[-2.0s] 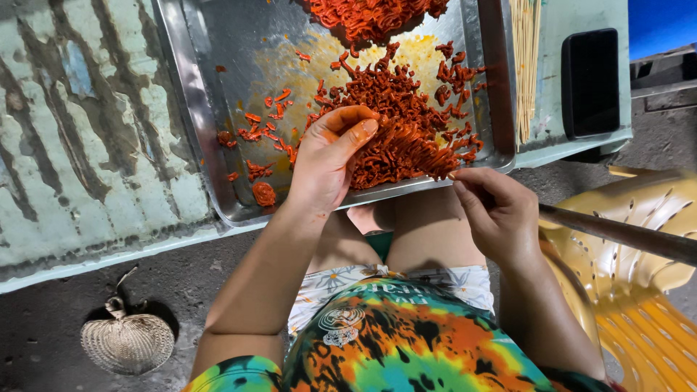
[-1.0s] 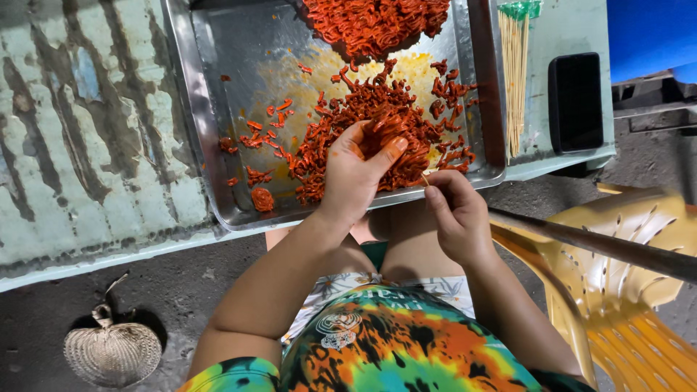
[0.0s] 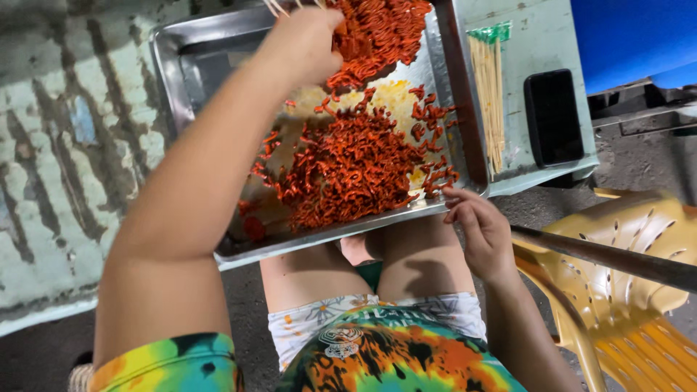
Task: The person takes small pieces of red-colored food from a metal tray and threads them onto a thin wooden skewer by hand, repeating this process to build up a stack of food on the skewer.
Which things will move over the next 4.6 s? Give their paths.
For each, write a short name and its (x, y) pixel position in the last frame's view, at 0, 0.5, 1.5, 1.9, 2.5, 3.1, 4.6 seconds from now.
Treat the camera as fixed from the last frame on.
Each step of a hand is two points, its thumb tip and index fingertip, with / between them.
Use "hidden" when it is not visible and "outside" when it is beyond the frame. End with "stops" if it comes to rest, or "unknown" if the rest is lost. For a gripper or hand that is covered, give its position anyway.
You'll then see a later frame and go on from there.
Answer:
skewer filled with red food: (351, 41) (353, 36) (322, 61) stops
thin wooden skewer: hidden hidden hidden (526, 199) (385, 198) (454, 179) (450, 192)
left hand: (332, 60)/(338, 39) (315, 37)/(325, 20) (334, 198)/(333, 179) (334, 194)/(332, 176) (373, 194)/(373, 181) (348, 138)/(335, 114) (322, 140)/(325, 127)
right hand: (464, 208)/(453, 223) (473, 205)/(482, 182) (493, 162)/(502, 141) (535, 211)/(544, 187) (416, 242)/(409, 217) (452, 210)/(436, 206) (451, 213)/(441, 206)

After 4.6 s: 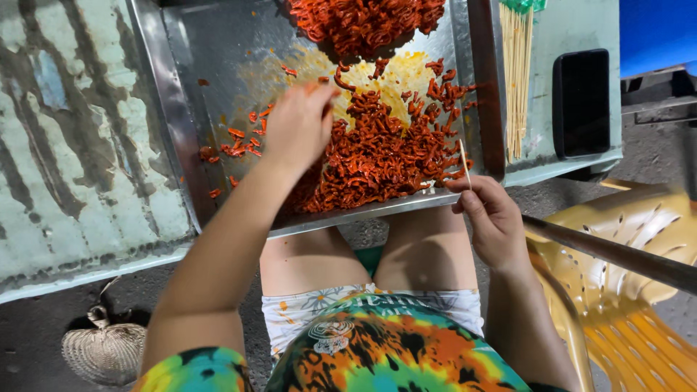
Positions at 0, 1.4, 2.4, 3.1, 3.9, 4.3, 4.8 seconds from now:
thin wooden skewer: (466, 171) (389, 150) (392, 162) (391, 161) (387, 160) stops
small red food piece: hidden (351, 124) (364, 142) (363, 140) stops
left hand: (330, 111)/(334, 96) (344, 128)/(346, 119) (362, 142)/(367, 138) (356, 143)/(364, 139) (348, 137)/(352, 128) stops
right hand: (465, 194)/(455, 186) (435, 194)/(421, 167) (429, 198)/(414, 172) (424, 196)/(411, 170) stops

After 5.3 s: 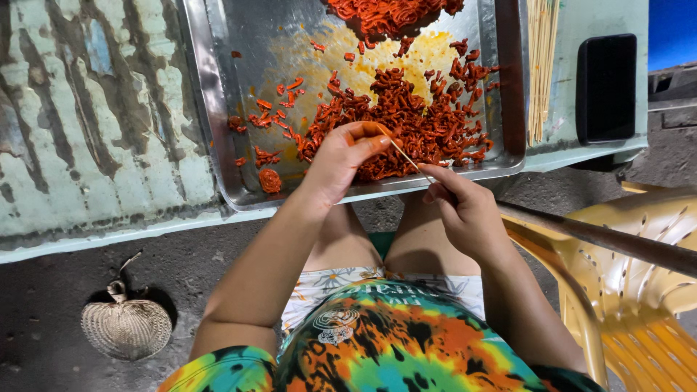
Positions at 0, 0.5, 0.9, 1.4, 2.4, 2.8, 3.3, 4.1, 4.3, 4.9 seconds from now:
thin wooden skewer: (403, 152) (402, 151) (413, 140) (418, 137) (481, 131) (463, 129) (449, 133) (435, 135) (439, 136) (427, 144)
small red food piece: (389, 140) (409, 157) (418, 145) (423, 141) hidden hidden hidden hidden hidden hidden
left hand: (383, 141)/(387, 135) (402, 156)/(406, 150) (401, 161)/(402, 148) (359, 147)/(362, 135) (411, 88)/(417, 60) (324, 141)/(337, 125) (351, 128)/(345, 116) (349, 126)/(352, 118) (332, 133)/(339, 123) (332, 139)/(331, 134)
right hand: (440, 195)/(426, 166) (428, 183)/(426, 173) (435, 173)/(430, 168) (440, 160)/(437, 158) (493, 160)/(488, 157) (479, 159)/(474, 155) (466, 162)/(461, 160) (459, 167)/(452, 163) (460, 167)/(454, 163) (450, 172)/(442, 169)

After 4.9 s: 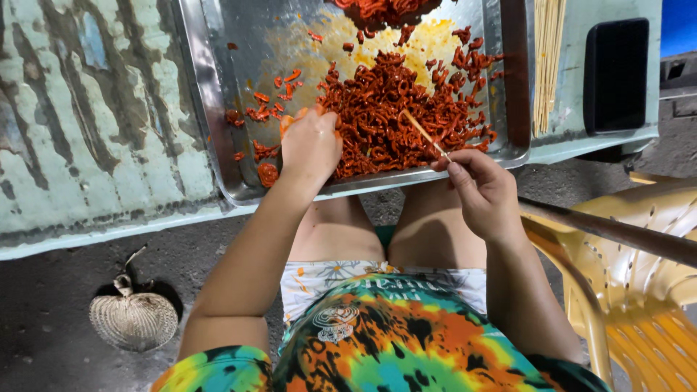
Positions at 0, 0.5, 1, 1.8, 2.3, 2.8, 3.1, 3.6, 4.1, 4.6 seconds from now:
thin wooden skewer: (428, 137) (417, 141) (423, 141) (409, 145) (396, 144) (392, 141) (392, 143) (407, 136) (396, 142) (394, 144)
small red food piece: hidden hidden (337, 116) (342, 116) (353, 124) (360, 122) (363, 126) (342, 121) (345, 117) (352, 120)
left hand: (334, 134)/(332, 129) (333, 124)/(327, 121) (352, 134)/(355, 126) (330, 127)/(329, 121) (337, 118)/(343, 112) (344, 126)/(346, 113) (351, 127)/(353, 117) (342, 133)/(341, 116) (328, 115)/(321, 97) (340, 124)/(333, 106)
right hand: (452, 166)/(443, 163) (443, 172)/(437, 166) (447, 170)/(440, 166) (445, 178)/(437, 161) (445, 179)/(433, 158) (444, 178)/(434, 155) (443, 178)/(433, 156) (448, 169)/(441, 150) (446, 177)/(436, 158) (444, 176)/(433, 156)

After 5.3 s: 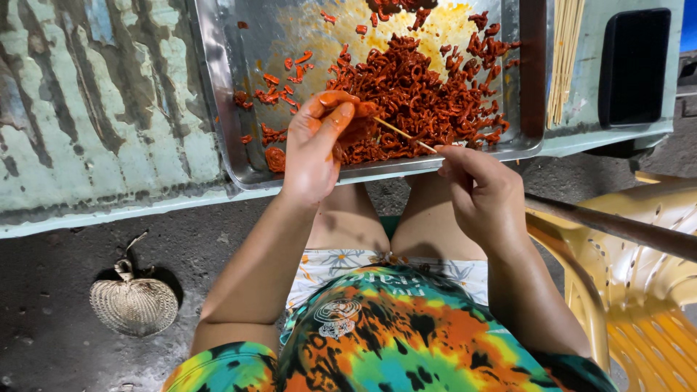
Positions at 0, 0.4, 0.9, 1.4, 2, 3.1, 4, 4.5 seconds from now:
thin wooden skewer: (405, 135) (406, 134) (404, 138) (401, 128) (405, 126) (483, 120) (486, 119) (497, 114)
small red food piece: (366, 110) (371, 112) (372, 117) (410, 133) (415, 130) hidden hidden hidden
left hand: (353, 114)/(350, 99) (357, 115)/(356, 101) (365, 120)/(366, 106) (398, 133)/(401, 121) (396, 127)/(403, 109) (440, 117)/(450, 112) (411, 156)/(448, 135) (430, 50)/(428, 15)
right hand: (451, 168)/(444, 148) (452, 167)/(444, 148) (454, 173)/(441, 150) (451, 170)/(439, 146) (437, 158)/(436, 146) (509, 160)/(506, 150) (509, 157)/(507, 148) (520, 156)/(517, 148)

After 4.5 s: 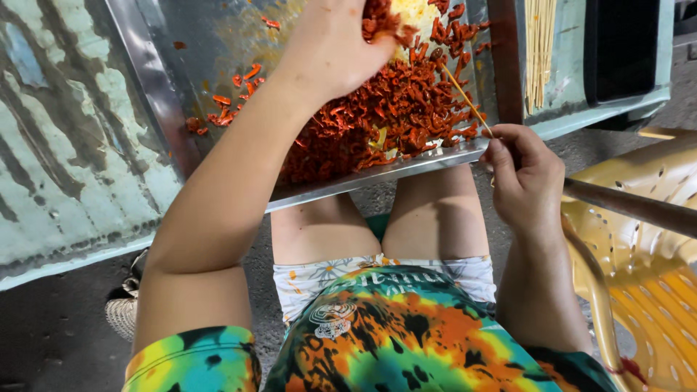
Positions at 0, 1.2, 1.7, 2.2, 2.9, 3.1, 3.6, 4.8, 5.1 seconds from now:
thin wooden skewer: (467, 100) (449, 115) (406, 125) (396, 135) (398, 134) (397, 134) (388, 133) (406, 119) (396, 128)
small red food piece: hidden (373, 99) (365, 103) (357, 115) (360, 110) (363, 114) (384, 129) (416, 128) (413, 140)
left hand: (388, 41)/(381, 4) (380, 100)/(372, 95) (352, 110)/(359, 95) (345, 113)/(342, 94) (343, 110)/(346, 102) (348, 116)/(350, 104) (371, 129)/(377, 119) (329, 113)/(333, 107) (330, 108)/(332, 99)
right hand: (495, 141)/(492, 133) (478, 144)/(481, 135) (453, 165)/(444, 144) (449, 171)/(434, 150) (448, 168)/(434, 146) (444, 165)/(432, 146) (427, 164)/(418, 147) (443, 151)/(441, 143) (435, 157)/(433, 148)

